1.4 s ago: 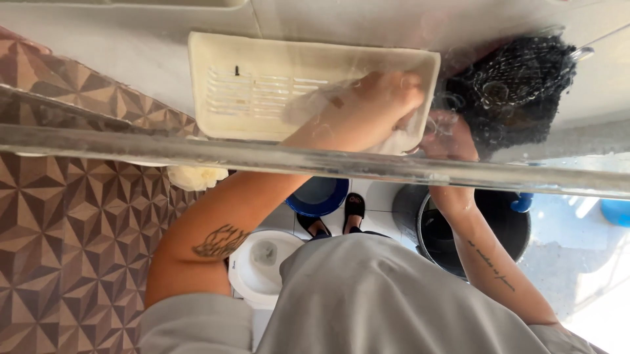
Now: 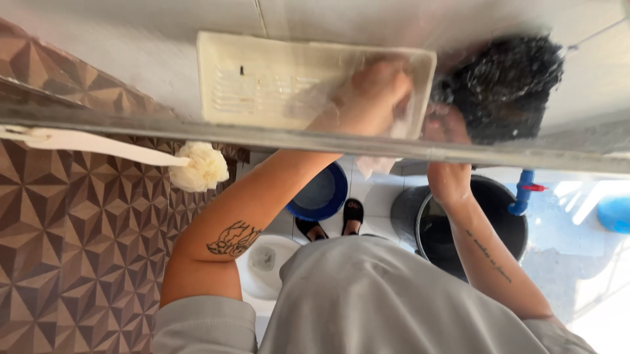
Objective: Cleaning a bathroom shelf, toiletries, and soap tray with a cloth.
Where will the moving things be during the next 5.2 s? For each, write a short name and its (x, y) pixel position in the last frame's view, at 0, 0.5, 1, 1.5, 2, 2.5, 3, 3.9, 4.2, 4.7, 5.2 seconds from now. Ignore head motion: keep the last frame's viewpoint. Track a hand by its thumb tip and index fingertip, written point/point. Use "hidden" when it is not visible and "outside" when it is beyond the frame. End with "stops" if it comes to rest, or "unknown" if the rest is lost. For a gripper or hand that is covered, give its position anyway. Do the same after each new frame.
white cleaning cloth: (394, 130) (401, 113) (367, 102) (383, 157) (409, 147) (326, 139) (320, 139) (264, 129) (296, 137) (280, 133) (328, 131)
left hand: (398, 98)/(402, 90) (412, 108)/(405, 97) (424, 125)/(420, 92) (368, 195)/(383, 186) (393, 178)/(395, 158) (308, 136)/(288, 130) (280, 125)/(289, 106) (220, 67)/(213, 62) stops
right hand: (427, 130)/(425, 111) (429, 134)/(418, 128) (437, 130)/(425, 127) (405, 165)/(384, 145) (432, 141)/(438, 132) (360, 150)/(354, 133) (350, 132)/(339, 120) (267, 91)/(246, 87) (289, 92)/(269, 92) (274, 86)/(246, 88) (336, 80)/(313, 72)

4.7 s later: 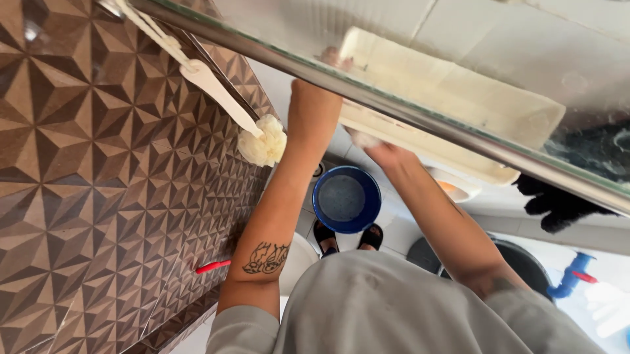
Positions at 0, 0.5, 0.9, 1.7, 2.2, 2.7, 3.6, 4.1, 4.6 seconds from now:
white cleaning cloth: (364, 139) (401, 152) (425, 164) (387, 151) (354, 134) (456, 180) (446, 175) (440, 173) (433, 171)
left hand: (348, 62)/(341, 62) (347, 65)/(341, 61) (353, 64)/(340, 63) (351, 62)/(339, 57) (353, 65)/(343, 52) (347, 62)/(339, 64) (345, 68)/(341, 56) (344, 70)/(330, 79) (346, 74)/(332, 77)
right hand: (375, 95)/(351, 89) (427, 108)/(409, 94) (461, 124)/(439, 109) (422, 125)/(402, 109) (386, 98)/(363, 82) (491, 152)/(472, 130) (468, 150)/(450, 137) (347, 82)/(327, 74) (458, 142)/(437, 128)

